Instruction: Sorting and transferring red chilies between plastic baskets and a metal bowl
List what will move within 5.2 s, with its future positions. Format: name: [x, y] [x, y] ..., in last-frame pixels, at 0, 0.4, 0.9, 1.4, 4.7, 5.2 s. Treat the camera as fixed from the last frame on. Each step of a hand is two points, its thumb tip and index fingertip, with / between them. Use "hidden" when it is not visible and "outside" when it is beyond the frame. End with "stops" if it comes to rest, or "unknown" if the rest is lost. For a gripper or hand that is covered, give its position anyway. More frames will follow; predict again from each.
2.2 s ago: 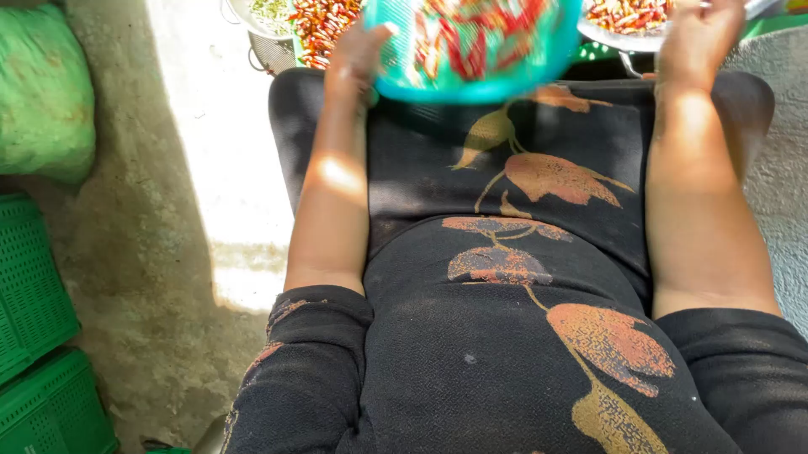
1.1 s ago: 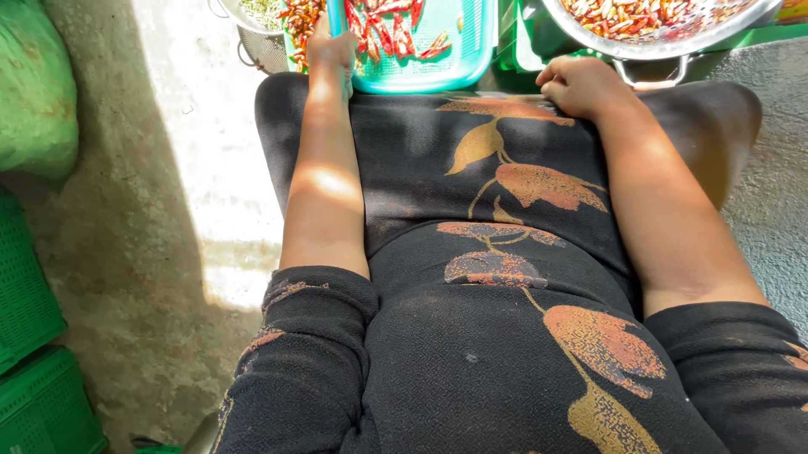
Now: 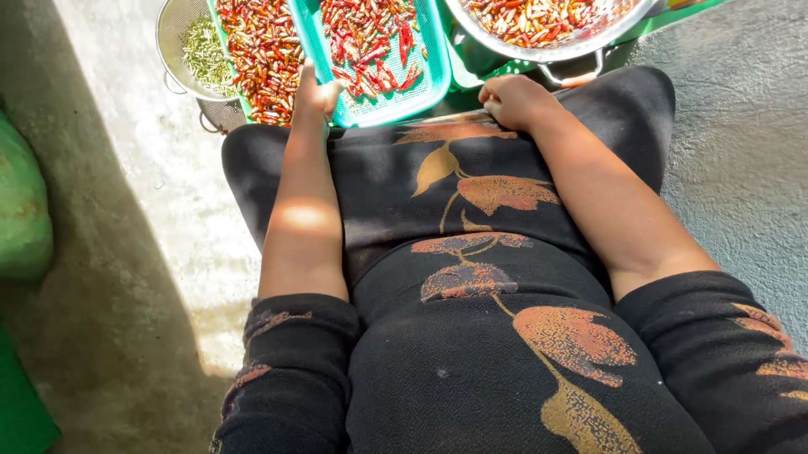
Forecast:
left hand: [341, 81]/[312, 64] [341, 32]/[389, 37] [368, 86]/[352, 67] [370, 88]/[372, 80] [372, 123]/[370, 121] [374, 126]/[372, 123]
right hand: [489, 100]/[484, 105] [400, 106]/[385, 40] [498, 45]/[494, 38] [539, 17]/[537, 10] unknown

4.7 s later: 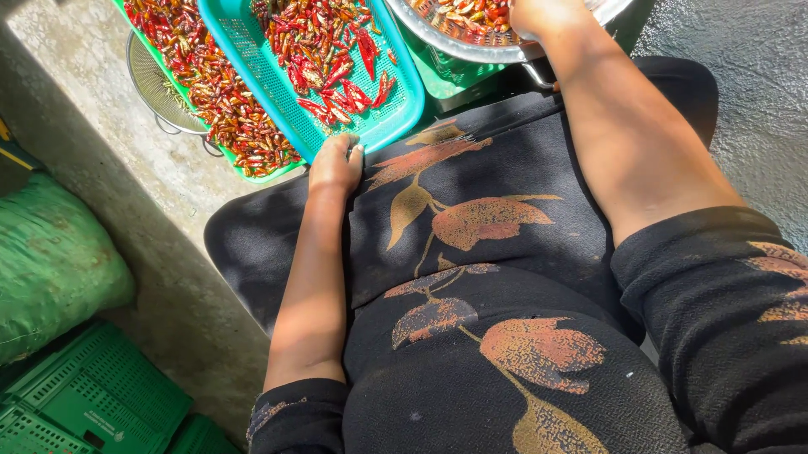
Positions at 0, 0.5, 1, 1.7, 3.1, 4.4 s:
small red chili: hidden hidden hidden [445, 92] [420, 115] [417, 110]
left hand: [359, 146]/[358, 139] [361, 148]/[360, 141] [361, 140]/[359, 133] [434, 107]/[434, 91] [414, 111]/[413, 112] [412, 110]/[407, 112]

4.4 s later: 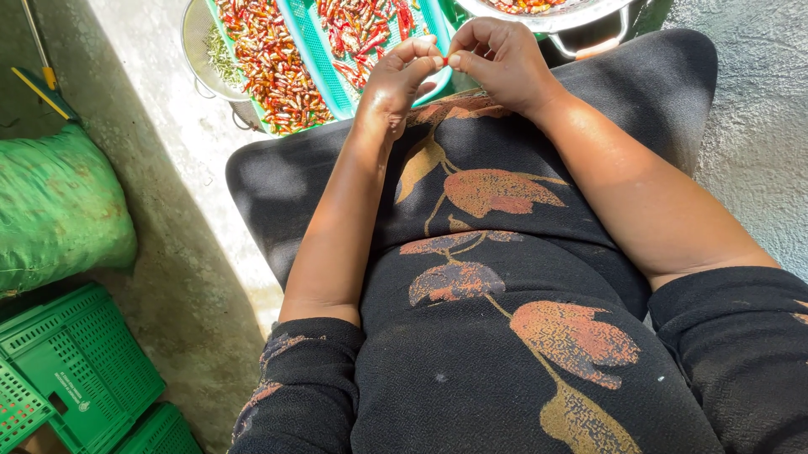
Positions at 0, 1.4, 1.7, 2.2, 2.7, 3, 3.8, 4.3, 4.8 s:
left hand: [441, 62]/[436, 64] [394, 70]/[398, 64] [382, 99]/[380, 90] [290, 32]/[362, 24] [346, 112]/[329, 86] [362, 111]/[328, 84] [360, 95]/[328, 66] [359, 80]/[334, 52] [360, 80]/[334, 54]

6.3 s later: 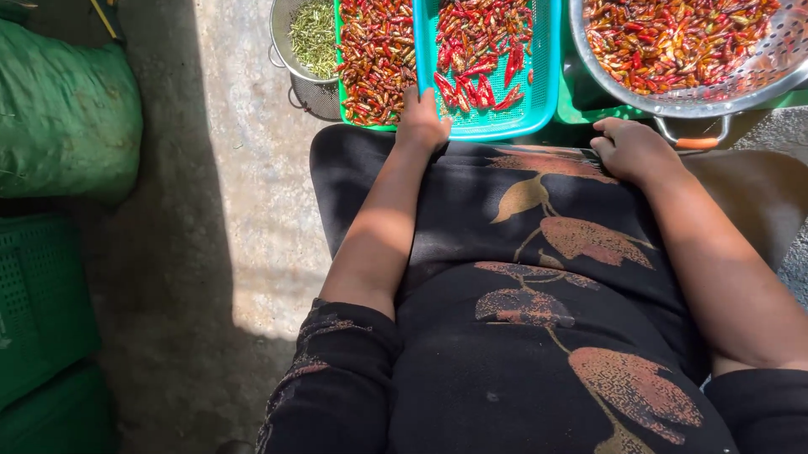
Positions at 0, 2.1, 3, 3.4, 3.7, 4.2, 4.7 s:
left hand: [450, 119]/[432, 97] [388, 143]/[345, 96] [503, 70]/[492, 79] [505, 103]/[497, 109] [502, 113]/[493, 111] [494, 92]/[494, 94] [537, 112]/[526, 118]
right hand: [593, 141]/[593, 128] [697, 51]/[722, 45] [681, 54]/[689, 33] [618, 58]/[601, 27] [604, 69]/[589, 58] [710, 40]/[703, 31] [673, 28]/outside

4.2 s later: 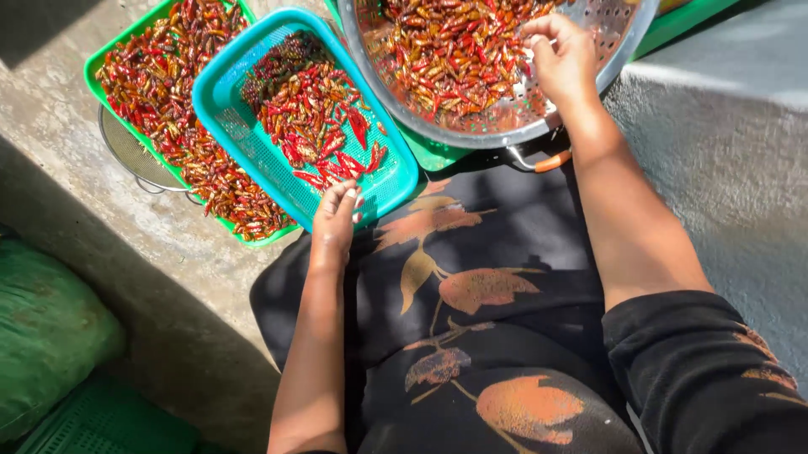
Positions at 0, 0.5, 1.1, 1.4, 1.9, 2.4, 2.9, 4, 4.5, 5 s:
left hand: [353, 191]/[356, 184] [398, 210]/[396, 201] [336, 237]/[329, 223] [262, 268]/[257, 253] [211, 312]/[207, 305] [198, 288]/[190, 276] [201, 289]/[181, 274] [270, 238]/[241, 210] [355, 61]/[346, 18] [338, 82]/[346, 14]
right hand: [534, 38]/[522, 31] [493, 32]/[457, 2] [482, 137]/[485, 142] [407, 195]/[407, 189] [370, 245]/[369, 237] [381, 234]/[384, 216] [356, 251]/[358, 246] [466, 187]/[459, 178] [490, 65]/[481, 47] [510, 48]/[519, 17]

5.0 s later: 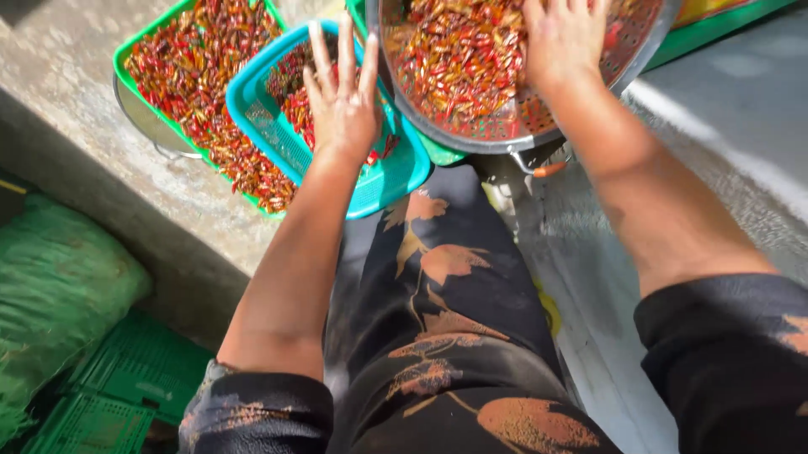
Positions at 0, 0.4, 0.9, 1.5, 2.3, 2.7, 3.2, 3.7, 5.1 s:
teal plastic basket with chilies: [326, 116] [326, 116] [326, 116] [326, 116] [326, 116] [341, 139] [222, 266] [257, 240] [340, 125]
left hand: [363, 92]/[373, 36] [343, 146]/[349, 98] [314, 176]/[300, 132] [270, 141]/[324, 140] [300, 207]/[291, 206] [312, 172]/[303, 166] [254, 292]/[249, 287] [276, 274]/[267, 266] [307, 158]/[305, 151]
right hand: [524, 57]/[535, 27] [532, 114]/[540, 116] [479, 147]/[485, 148] [320, 228]/[314, 177] [444, 156]/[462, 152] [411, 173]/[426, 169] [318, 259]/[322, 241] [352, 252]/[363, 243] [415, 152]/[422, 149]

